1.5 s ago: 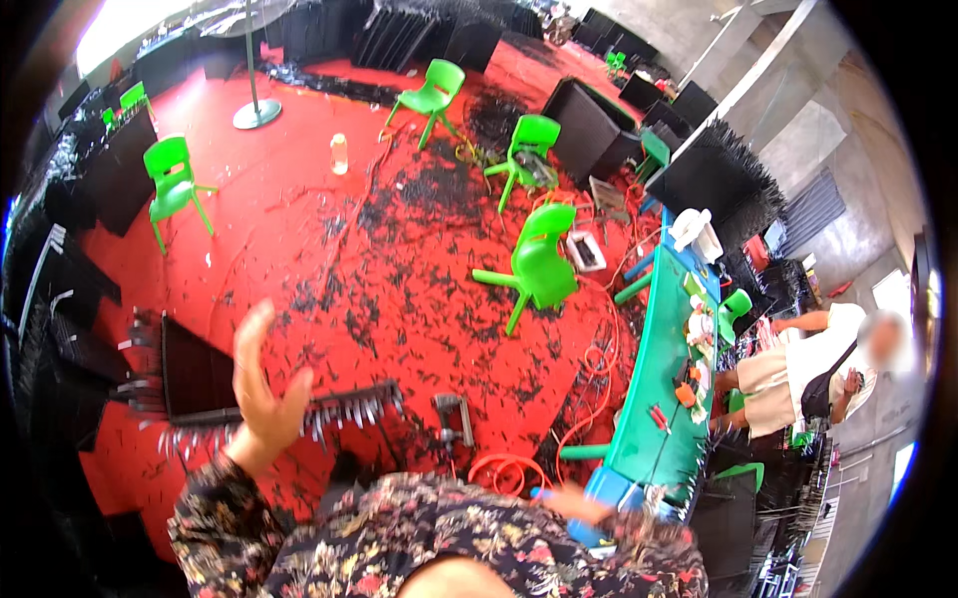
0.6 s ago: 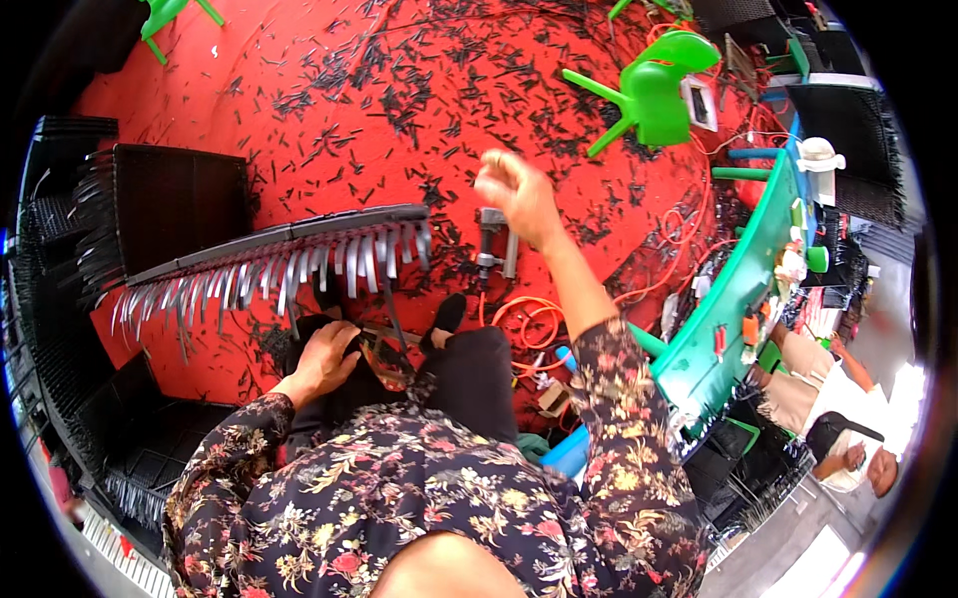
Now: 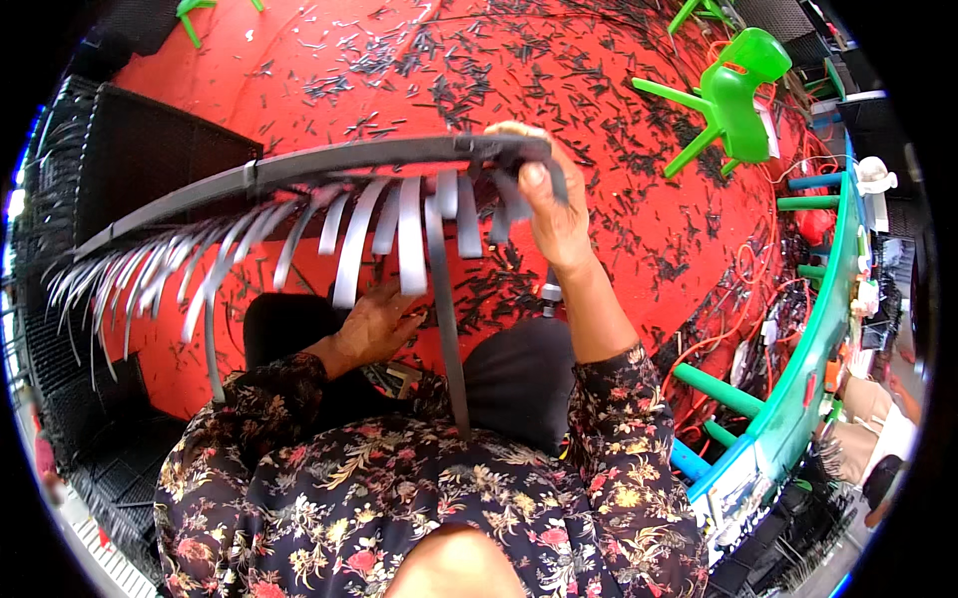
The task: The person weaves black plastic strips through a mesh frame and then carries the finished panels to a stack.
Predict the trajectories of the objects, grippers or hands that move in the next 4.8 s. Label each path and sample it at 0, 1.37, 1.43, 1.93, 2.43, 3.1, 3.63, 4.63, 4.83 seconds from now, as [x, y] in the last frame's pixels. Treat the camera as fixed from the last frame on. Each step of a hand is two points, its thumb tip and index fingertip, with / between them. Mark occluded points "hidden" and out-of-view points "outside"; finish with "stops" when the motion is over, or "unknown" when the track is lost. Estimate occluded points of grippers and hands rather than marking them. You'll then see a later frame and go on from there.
black woven L-shaped panel: [284, 194] [255, 146] [255, 146] [255, 146] [255, 146] [337, 142] [351, 152] stops
left hand: [414, 323]/[421, 291] [281, 208]/[252, 190] [271, 205]/[246, 191] [270, 199]/[285, 199] [329, 257]/[292, 219] [401, 296]/[403, 243] [401, 298]/[403, 254] [449, 276]/[457, 227] [460, 255]/[466, 190]

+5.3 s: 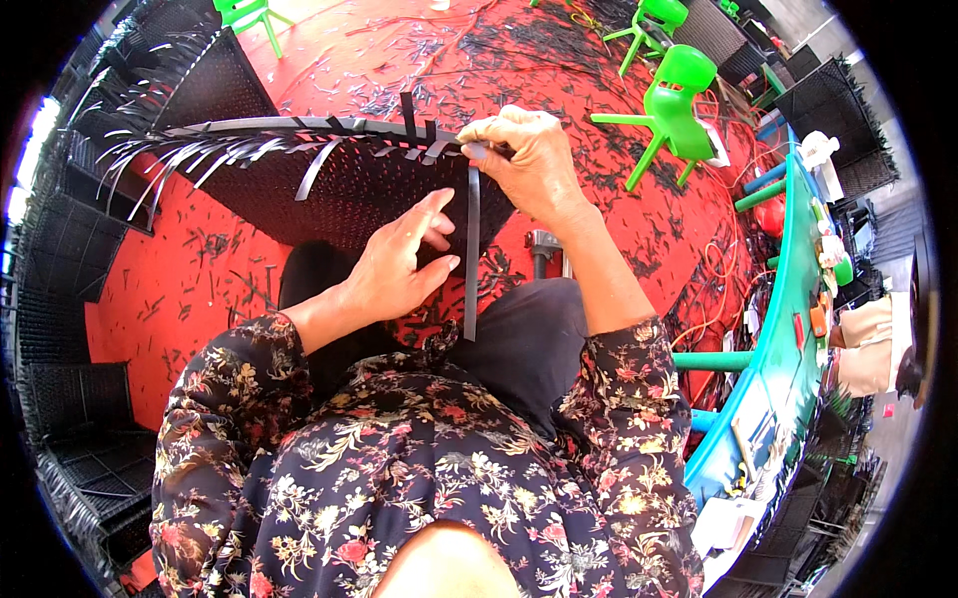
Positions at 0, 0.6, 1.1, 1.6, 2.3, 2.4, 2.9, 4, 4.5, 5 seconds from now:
black woven L-shaped panel: [332, 179] [331, 179] [342, 182] [336, 184] [342, 182] [342, 182] [341, 187] [353, 180] [343, 184] [337, 183]
left hand: [446, 264]/[446, 188] [471, 236]/[442, 147] [488, 221]/[462, 137] [503, 218]/[492, 162] [476, 202]/[440, 124] [479, 199]/[447, 124] [476, 199]/[469, 153] [462, 189]/[427, 123] [429, 202]/[381, 136] [443, 181]/[398, 114]
right hand: [473, 149]/[468, 133] [480, 143]/[479, 131] [460, 153]/[471, 109] [451, 141]/[457, 133] [456, 139]/[460, 110] [439, 137]/[444, 82] [425, 119]/[433, 111] [400, 117]/[402, 95] [422, 95]/[426, 87] [408, 105]/[405, 63]

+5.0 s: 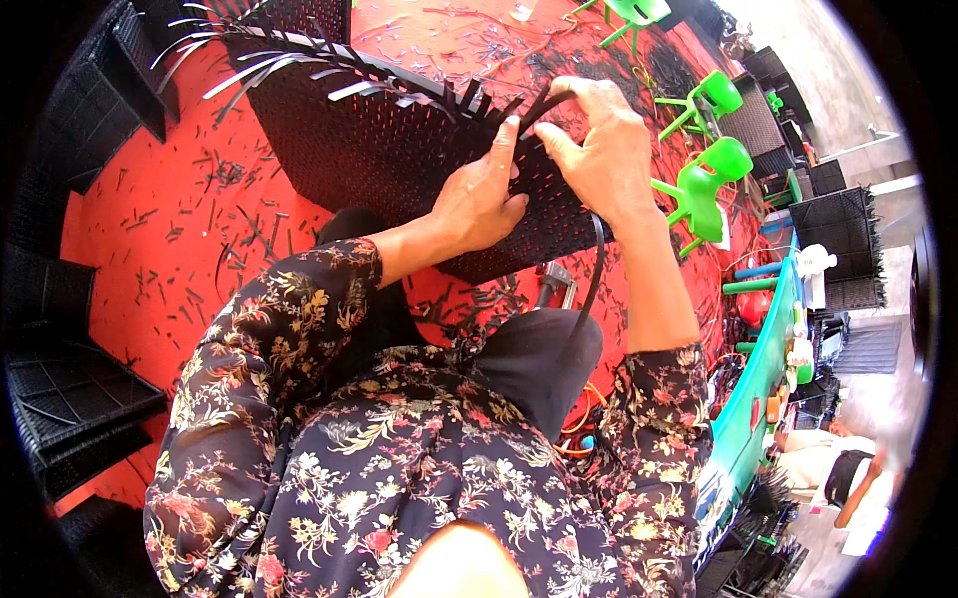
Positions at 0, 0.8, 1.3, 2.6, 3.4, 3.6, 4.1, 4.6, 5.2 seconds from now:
black woven L-shaped panel: [416, 161] [416, 162] [416, 152] [425, 144] [422, 140] [423, 139] [430, 141] [424, 136] [435, 147]
left hand: [520, 200]/[504, 121] [491, 207]/[475, 129] [511, 181]/[498, 105] [484, 175]/[461, 103] [513, 169]/[498, 114] [516, 172]/[497, 100] [480, 158]/[459, 86] [505, 153]/[481, 80] [524, 163]/[512, 109]
right hand: [542, 124]/[556, 85] [536, 106]/[546, 101] [520, 100]/[536, 72] [526, 88]/[545, 86] [470, 89]/[491, 65] [486, 75]/[501, 62] [504, 86]/[514, 75] [489, 79]/[507, 48] [491, 82]/[506, 66]

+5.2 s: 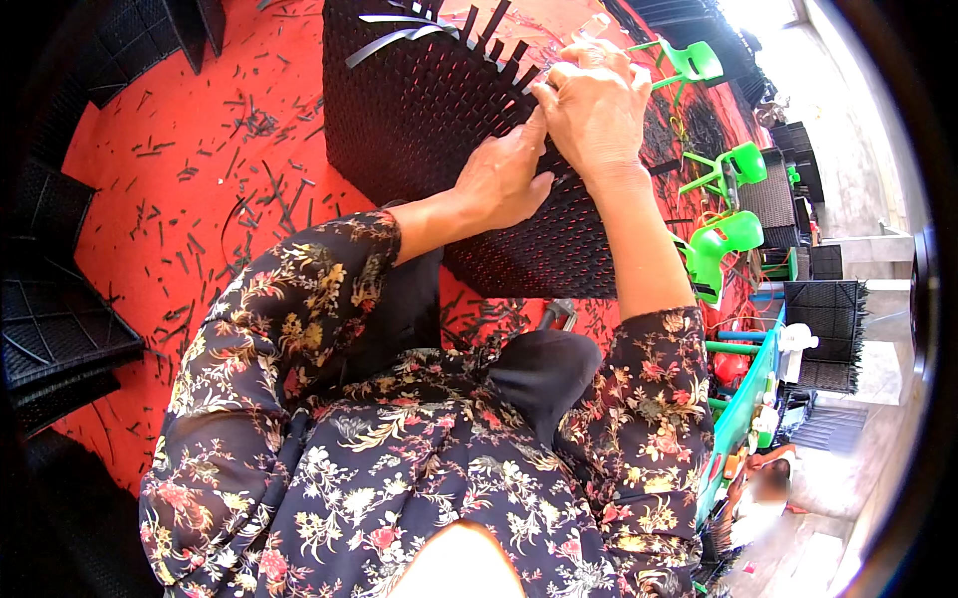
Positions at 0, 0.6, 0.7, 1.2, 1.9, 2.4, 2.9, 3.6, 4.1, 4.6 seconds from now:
black woven L-shaped panel: [467, 132] [465, 127] [467, 127] [462, 131] [468, 139] [469, 130] [472, 138] [474, 141] [474, 142] [485, 153]
left hand: [546, 170]/[550, 117] [515, 146]/[513, 73] [517, 147]/[515, 72] [527, 152]/[526, 92] [512, 133]/[504, 68] [531, 141]/[526, 102] [513, 157]/[500, 84] [515, 136]/[501, 67] [521, 137]/[517, 96] [489, 124]/[472, 55]
right hand: [540, 86]/[557, 76] [545, 88]/[561, 82] [546, 90]/[560, 82] [503, 67]/[545, 44] [543, 68]/[557, 66] [493, 57]/[535, 29] [529, 52]/[546, 55] [525, 60]/[541, 35] [495, 73]/[482, 59] [525, 67]/[526, 59]

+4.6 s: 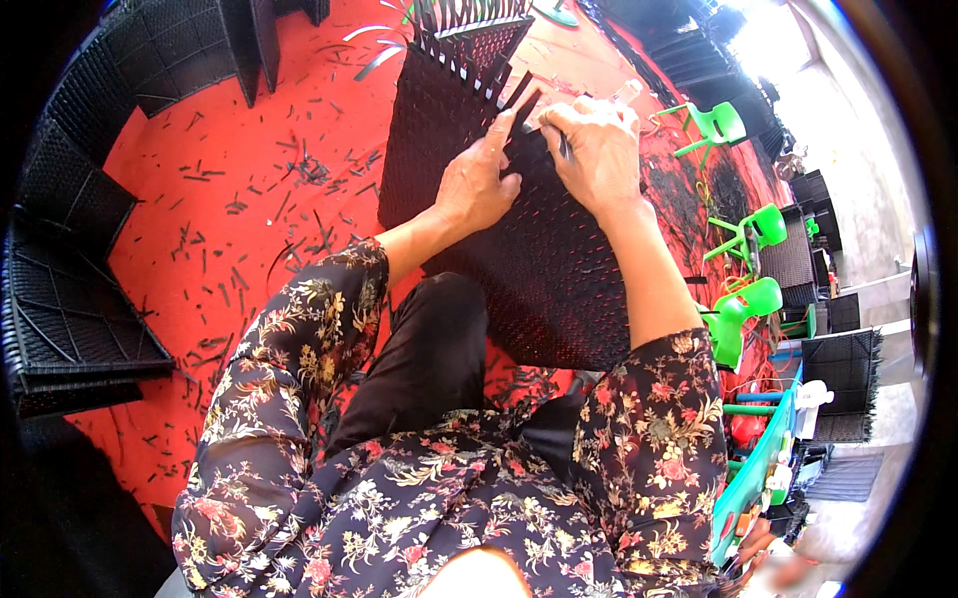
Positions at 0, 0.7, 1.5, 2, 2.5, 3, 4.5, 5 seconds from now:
left hand: [511, 179]/[501, 112] [529, 184]/[526, 142] [511, 168]/[496, 102] [506, 161]/[493, 100] [515, 169]/[504, 106] [491, 141]/[470, 89] [482, 139]/[457, 83] [496, 144]/[477, 85]
right hand: [549, 127]/[550, 120] [511, 79]/[546, 72] [544, 93]/[556, 93] [547, 94]/[556, 93] [494, 79]/[515, 61] [524, 82]/[531, 79] [515, 72]/[528, 71] [503, 65]/[517, 45]

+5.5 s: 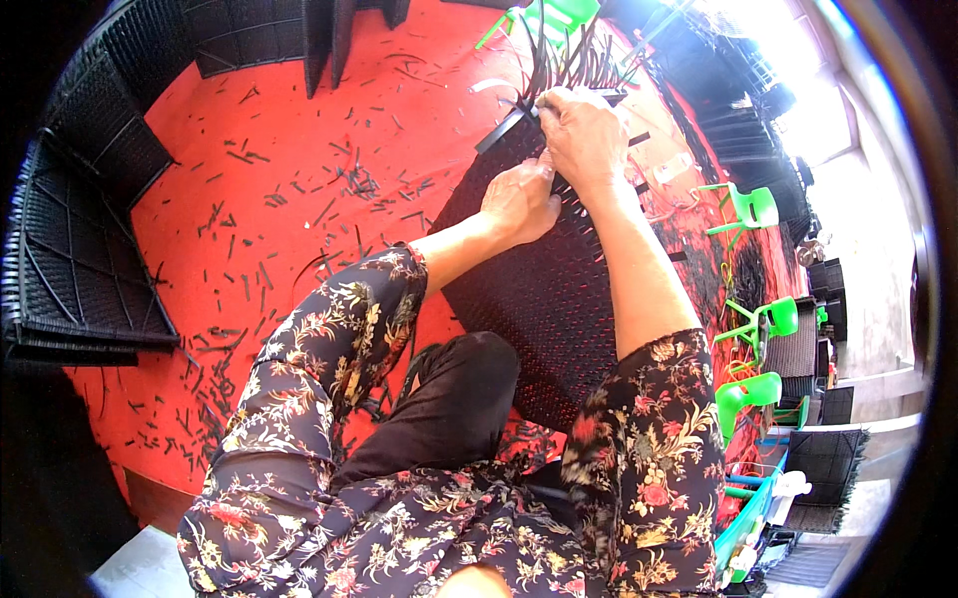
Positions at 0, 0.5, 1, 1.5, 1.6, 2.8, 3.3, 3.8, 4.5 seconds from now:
black woven L-shaped panel: [539, 254] [543, 257] [542, 256] [542, 258] [539, 258] [554, 268] [546, 277] [537, 283] [550, 302]
left hand: [553, 192]/[552, 169] [523, 170]/[505, 115] [527, 170]/[508, 114] [541, 175]/[539, 117] [538, 177]/[539, 118] [518, 182]/[518, 121] [484, 214]/[478, 164] [442, 205]/[437, 179] [443, 177]/[443, 146]
right hand: [543, 110]/[548, 99] [564, 118]/[565, 115] [563, 118]/[565, 115] [567, 122]/[568, 119] [563, 120]/[568, 117] [644, 180]/[664, 119] [690, 466]/[716, 454] [646, 452]/[662, 444] [679, 433]/[687, 428]

